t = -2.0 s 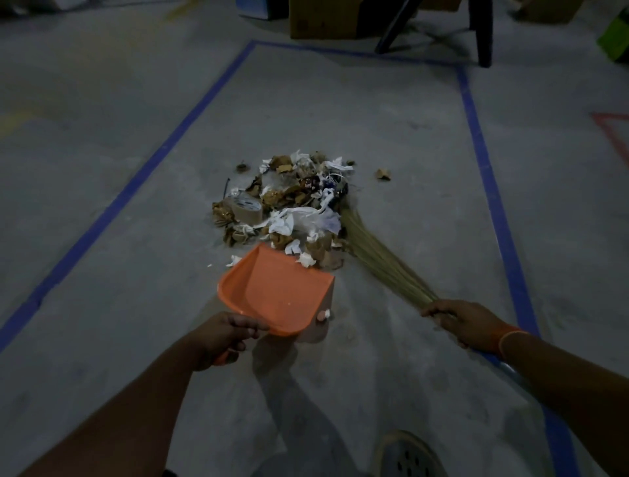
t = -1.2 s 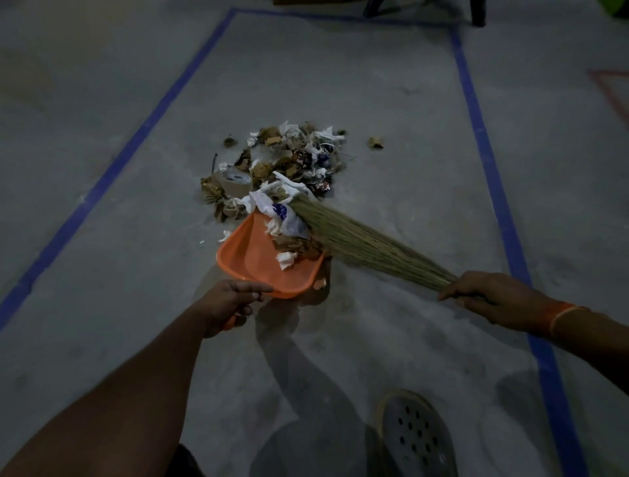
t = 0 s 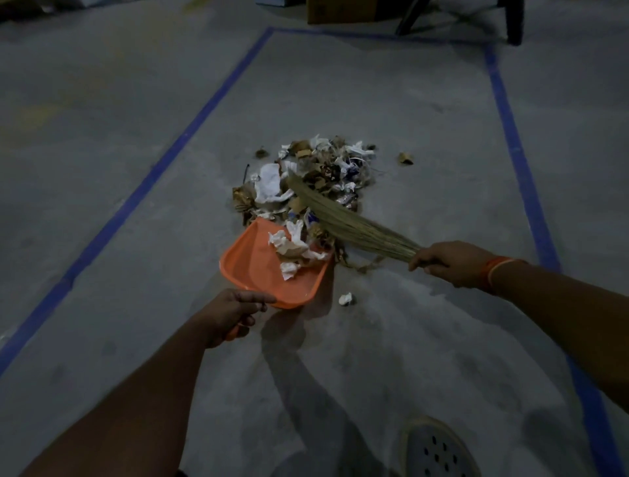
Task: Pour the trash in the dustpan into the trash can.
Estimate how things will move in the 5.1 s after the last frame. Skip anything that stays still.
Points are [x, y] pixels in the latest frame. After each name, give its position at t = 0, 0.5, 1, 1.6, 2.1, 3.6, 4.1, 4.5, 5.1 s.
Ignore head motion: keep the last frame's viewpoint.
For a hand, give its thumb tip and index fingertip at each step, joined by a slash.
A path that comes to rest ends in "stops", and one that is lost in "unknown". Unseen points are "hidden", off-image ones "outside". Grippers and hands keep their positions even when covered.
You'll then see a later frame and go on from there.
orange plastic dustpan: [275, 266] [292, 270] [300, 268] [299, 268] [294, 265] [352, 204] outside outside outside
grass broom: [391, 244] [406, 275] [484, 280] [429, 311] [432, 295] [531, 219] outside outside outside
left hand: [258, 309]/[274, 303] [282, 306]/[298, 300] [281, 307]/[298, 303] [285, 307]/[303, 300] [283, 305]/[299, 298] [339, 259]/[354, 252] outside outside outside
right hand: [425, 263]/[412, 266] [454, 308]/[436, 307] [522, 320]/[506, 317] [469, 352]/[451, 349] [478, 339]/[460, 336] [566, 266]/[547, 257] outside unknown

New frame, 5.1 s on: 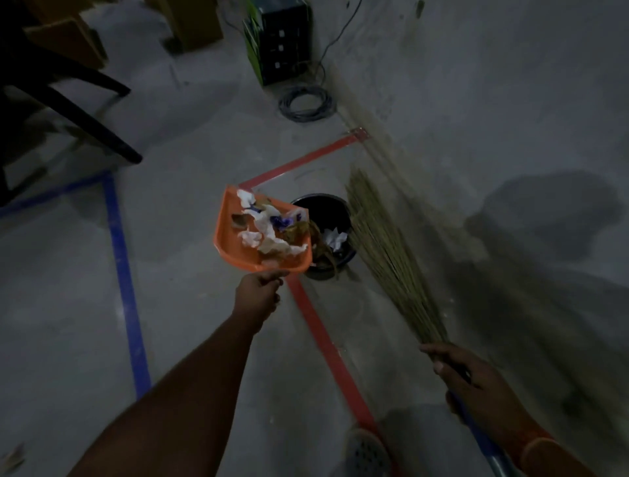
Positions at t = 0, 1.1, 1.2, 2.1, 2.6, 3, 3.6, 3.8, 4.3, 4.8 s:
orange plastic dustpan: [262, 232] [298, 209] [301, 207] [197, 383] outside outside outside outside outside outside
grass broom: [421, 310] [427, 276] [427, 277] [378, 432] outside outside outside outside outside outside
right hand: [438, 361]/[423, 348] [446, 314]/[433, 303] [446, 316]/[434, 304] outside/[384, 476] outside outside outside outside outside outside

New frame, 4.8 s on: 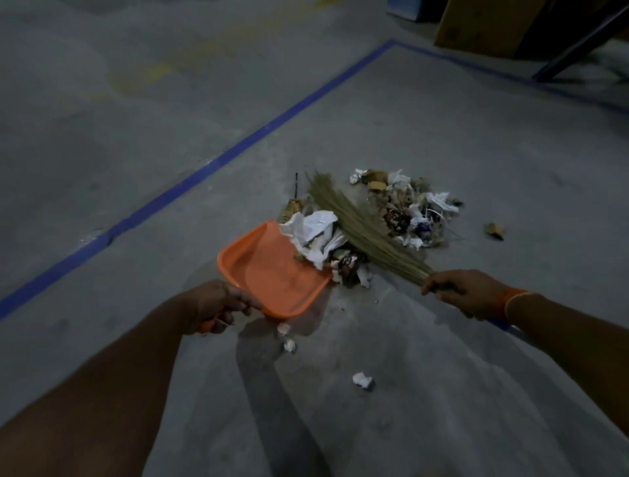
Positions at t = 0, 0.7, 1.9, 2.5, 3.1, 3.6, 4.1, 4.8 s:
orange plastic dustpan: [273, 269] [276, 280] [272, 293] [273, 288] [299, 257] [402, 206] outside outside
grass broom: [403, 264] [396, 303] [436, 271] [410, 315] [433, 314] outside hidden hidden
pile of paper scraps, wrappers and dry leaves: [378, 216] [400, 207] stops
left hand: [240, 308]/[257, 308] [256, 319]/[276, 316] [241, 342]/[261, 338] [247, 330]/[266, 327] [279, 306]/[297, 300] [364, 278]/[391, 275] outside outside
right hand: [438, 290]/[425, 292] [451, 343]/[434, 344] [472, 301]/[455, 302] [457, 353]/[443, 354] [486, 358]/[470, 357] outside unknown

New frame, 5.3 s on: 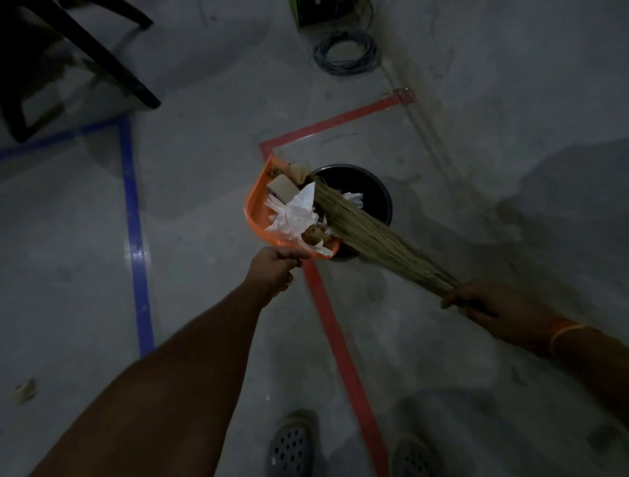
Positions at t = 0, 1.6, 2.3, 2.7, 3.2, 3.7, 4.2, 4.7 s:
orange plastic dustpan: [292, 209] hidden [270, 199] [236, 206] [147, 212] [139, 223] [127, 245] outside
grass broom: [413, 264] [492, 235] [491, 226] [439, 228] [313, 221] [264, 209] [257, 226] [114, 337]
right hand: [461, 310]/[439, 301] [546, 272]/[523, 273] [547, 267]/[526, 270] [489, 271]/[467, 274] [326, 245]/[310, 248] [270, 222]/[260, 223] [273, 237]/[259, 241] [131, 341]/[124, 354]

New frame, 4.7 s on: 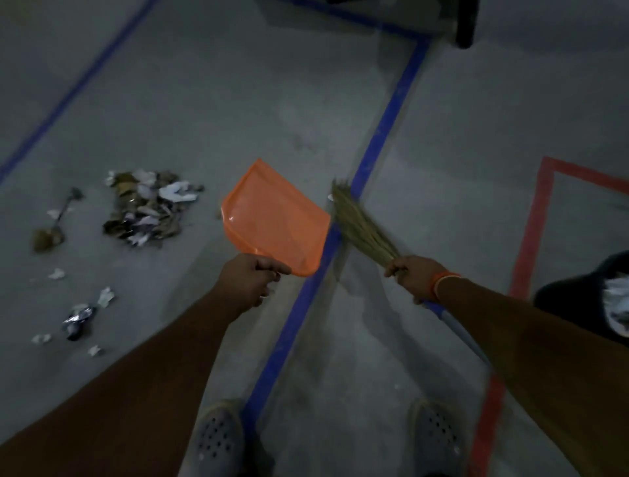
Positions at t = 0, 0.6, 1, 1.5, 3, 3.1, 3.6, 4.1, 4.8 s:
orange plastic dustpan: [275, 218] outside outside outside outside outside outside outside outside
grass broom: [388, 257] [139, 301] [24, 424] [15, 453] outside outside outside outside [78, 278]
pile of paper scraps, wrappers and dry leaves: [147, 207] [147, 207] [147, 207] [147, 207] [147, 207] [147, 207] [147, 207] [99, 212] [42, 218]
left hand: [269, 277]/[287, 274] outside/[10, 383] outside outside outside outside outside outside outside
right hand: [401, 273]/[387, 277] [155, 317]/[141, 327] [44, 449]/[33, 456] outside/[30, 476] outside outside outside outside [71, 302]/[74, 296]

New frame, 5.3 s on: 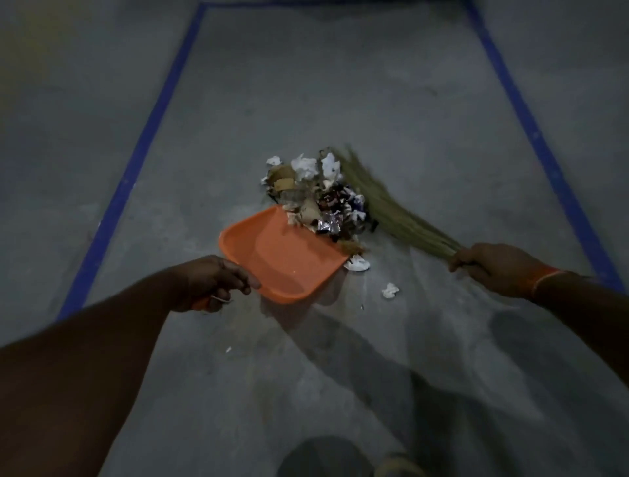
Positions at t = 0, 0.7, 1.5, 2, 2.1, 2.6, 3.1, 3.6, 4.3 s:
orange plastic dustpan: [282, 255] [299, 259] [295, 264] [306, 248] [314, 243] [447, 174] outside outside outside
grass broom: [428, 237] [431, 282] [475, 287] [449, 306] [453, 306] outside hidden hidden outside
pile of paper scraps, wrappers and dry leaves: [316, 197] [312, 218] [305, 239] [308, 227] [313, 223] [403, 179] outside outside outside
left hand: [237, 288]/[255, 290] [271, 291]/[290, 289] [270, 308]/[289, 304] [283, 293]/[305, 290] [293, 287]/[315, 284] [412, 248]/[443, 246] outside outside outside
right hand: [466, 270]/[453, 270] [491, 329]/[476, 327] [524, 344]/[507, 344] [504, 369]/[487, 360] [513, 375]/[491, 365] outside unknown

